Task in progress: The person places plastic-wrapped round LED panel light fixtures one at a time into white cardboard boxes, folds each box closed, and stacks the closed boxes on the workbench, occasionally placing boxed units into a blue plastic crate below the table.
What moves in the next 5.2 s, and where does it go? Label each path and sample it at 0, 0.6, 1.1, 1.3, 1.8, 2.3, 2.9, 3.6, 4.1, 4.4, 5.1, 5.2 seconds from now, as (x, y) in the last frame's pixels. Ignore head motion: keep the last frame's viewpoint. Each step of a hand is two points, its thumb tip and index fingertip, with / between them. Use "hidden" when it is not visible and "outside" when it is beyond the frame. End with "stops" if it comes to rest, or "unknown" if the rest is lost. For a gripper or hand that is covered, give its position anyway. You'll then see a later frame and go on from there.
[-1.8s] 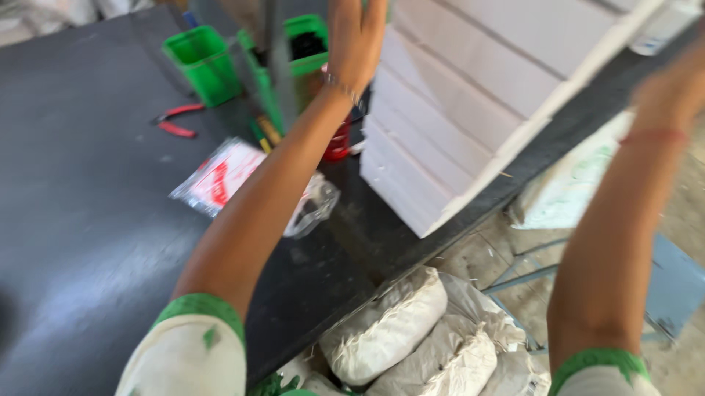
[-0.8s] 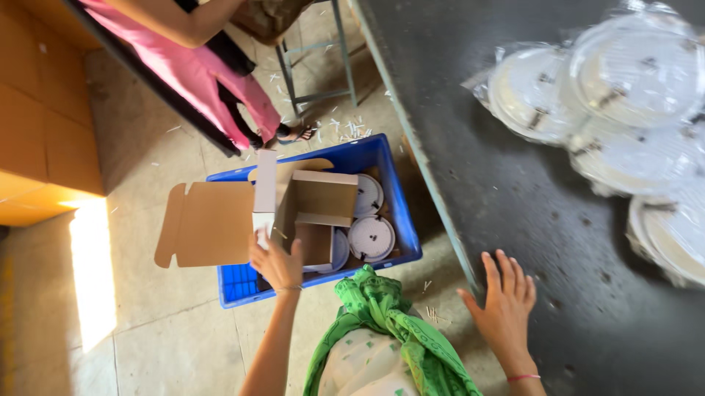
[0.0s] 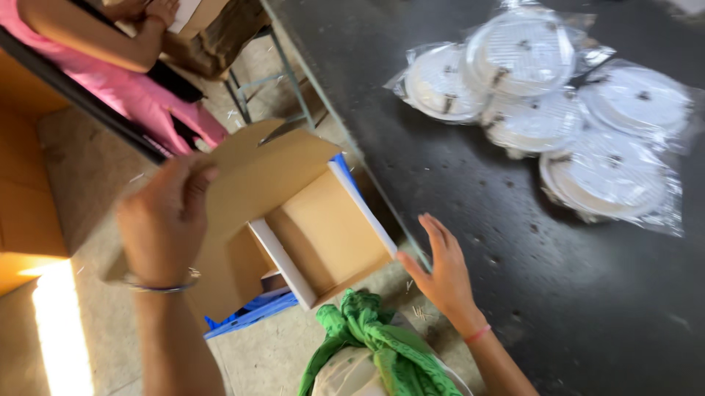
white cardboard box: (308, 236) (627, 324) (701, 352) outside outside outside outside (630, 357) (663, 353) outside outside outside
plastic-wrapped round LED light: (606, 176) (606, 176) (595, 174) (593, 177) (559, 258) (670, 366) (646, 354) hidden hidden hidden hidden hidden
left hand: (214, 174)/(210, 169) (608, 117)/(613, 84) (584, 219)/(623, 170) (575, 216)/(615, 181) (511, 253)/(536, 212) (579, 234)/(590, 212) outside (546, 304)/(566, 296) (561, 306)/(597, 284) outside outside outside
right hand: (405, 255)/(426, 220) (649, 359)/(663, 349) outside (621, 316)/(623, 311) (583, 286)/(610, 281) outside outside outside outside outside outside outside

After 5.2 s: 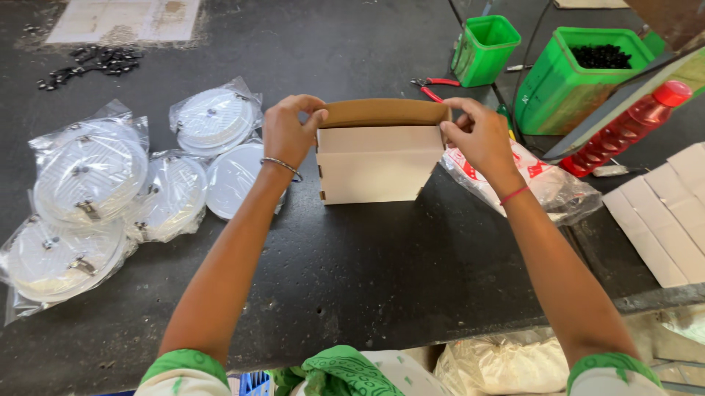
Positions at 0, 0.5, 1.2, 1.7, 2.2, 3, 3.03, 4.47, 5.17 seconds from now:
white cardboard box: (378, 154) (378, 159) (372, 160) (369, 161) (428, 238) (576, 329) (580, 320) hidden hidden
plastic bag with red print: (532, 179) (532, 179) (532, 179) (532, 179) (532, 179) (478, 159) (469, 153) stops
left hand: (324, 110)/(321, 103) (326, 139)/(323, 125) (325, 145)/(324, 143) (340, 155)/(327, 143) (377, 255)/(378, 221) (467, 203)/(472, 184) (457, 199)/(462, 180) (195, 307)/(183, 297) outside
right hand: (445, 125)/(446, 106) (444, 143)/(448, 124) (325, 201)/(324, 199) (330, 216)/(327, 211) (473, 359)/(467, 349) (604, 370)/(592, 363) (606, 359)/(594, 354) (478, 213)/(485, 202) (288, 311)/(279, 289)

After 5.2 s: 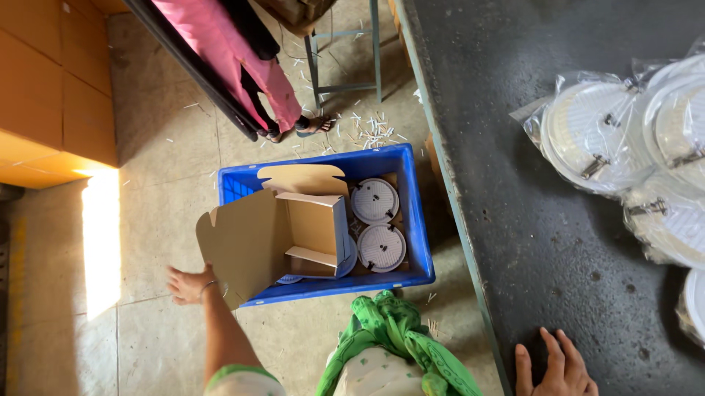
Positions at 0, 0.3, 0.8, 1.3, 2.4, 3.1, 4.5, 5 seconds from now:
white cardboard box: (289, 234) (293, 227) outside outside outside outside outside outside
plastic-wrapped round LED light: (695, 306) (695, 306) (695, 306) outside outside outside hidden hidden
left hand: (204, 250)/(149, 262) (220, 219)/(218, 217) outside (696, 368)/outside outside outside outside outside
right hand: (520, 348)/(546, 336) (518, 347)/(543, 332) (605, 388)/(651, 369) outside outside outside outside outside

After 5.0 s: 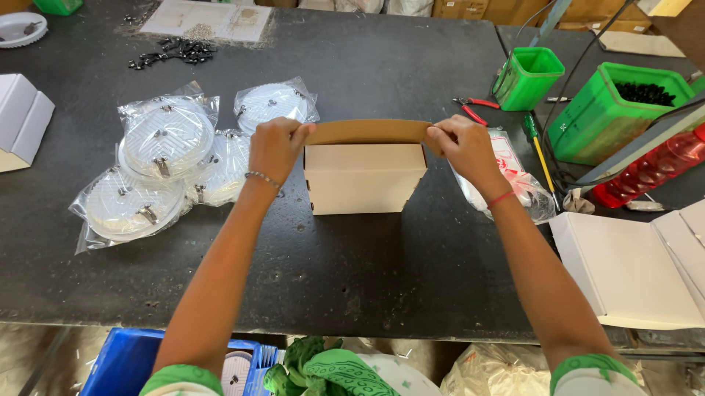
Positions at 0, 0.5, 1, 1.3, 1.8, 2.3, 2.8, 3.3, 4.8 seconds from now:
white cardboard box: (365, 171) (364, 170) (363, 176) (360, 175) (428, 260) (642, 251) (626, 256) (599, 250) (599, 250)
left hand: (314, 128)/(303, 135) (316, 126)/(310, 127) (311, 166)/(305, 156) (323, 170)/(303, 154) (411, 331)/(432, 334) (588, 315)/(632, 313) (590, 321)/(629, 309) (452, 293)/(455, 267) outside
right hand: (431, 133)/(431, 131) (427, 137)/(430, 132) (419, 172)/(425, 158) (422, 168)/(424, 160) (495, 280)/(495, 273) outside (677, 328)/(679, 323) (561, 265)/(569, 258) (199, 385)/(189, 329)

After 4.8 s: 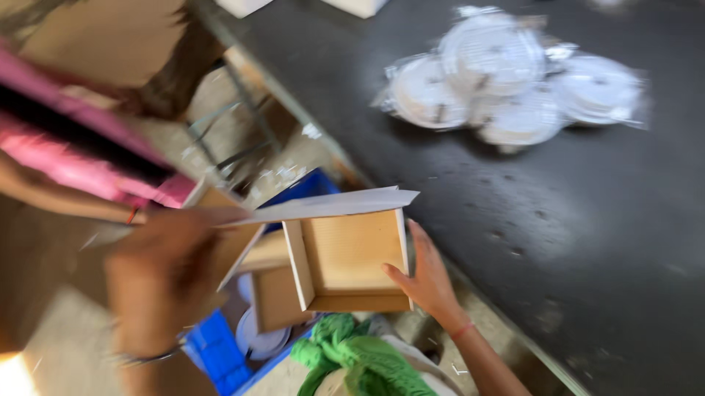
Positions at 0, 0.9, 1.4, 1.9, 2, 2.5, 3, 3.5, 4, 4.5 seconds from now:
white cardboard box: (347, 253) (638, 263) (683, 252) (683, 252) (683, 252) (683, 252) (667, 250) (654, 261) (608, 281) outside
plastic-wrapped round LED light: (491, 55) (491, 55) (489, 71) (527, 148) (555, 189) (655, 279) (656, 283) (656, 283) hidden hidden
left hand: (215, 236)/(232, 213) (483, 114)/(470, 87) (488, 56)/(466, 33) (469, 74)/(467, 79) (487, 76)/(483, 80) (645, 154)/(637, 129) (652, 152)/(648, 139) (616, 200)/(648, 173) (519, 275)/(555, 244) (662, 192)/(675, 147)
right hand: (387, 264)/(414, 220) (676, 298)/outside (545, 134)/(550, 127) (545, 160)/(559, 149) (570, 211)/(581, 200) (671, 295)/outside outside outside (597, 363)/(650, 331) outside

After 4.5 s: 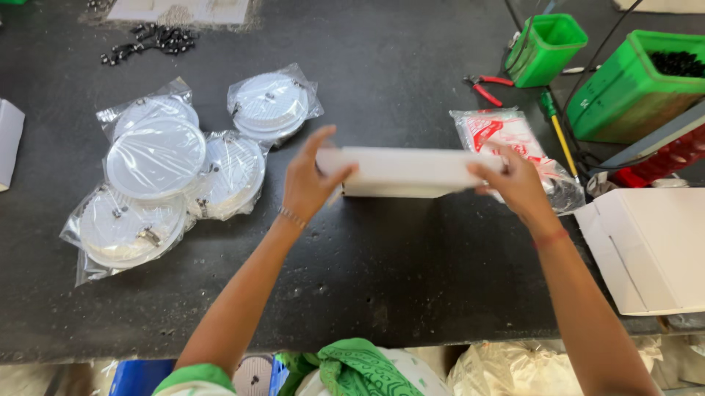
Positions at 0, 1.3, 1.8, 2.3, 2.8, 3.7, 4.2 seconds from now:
white cardboard box: (405, 172) (403, 159) (393, 155) (392, 155) (395, 155) outside (701, 239)
left hand: (353, 168)/(332, 132) (349, 151)/(349, 140) (350, 168)/(337, 157) (342, 187)/(341, 182) (364, 243)/(373, 241) (514, 257)/(507, 232) (699, 328)/(663, 239)
right hand: (473, 171)/(481, 145) (465, 164)/(473, 143) (399, 156)/(417, 109) (401, 158)/(420, 114) (399, 154)/(416, 108) outside outside

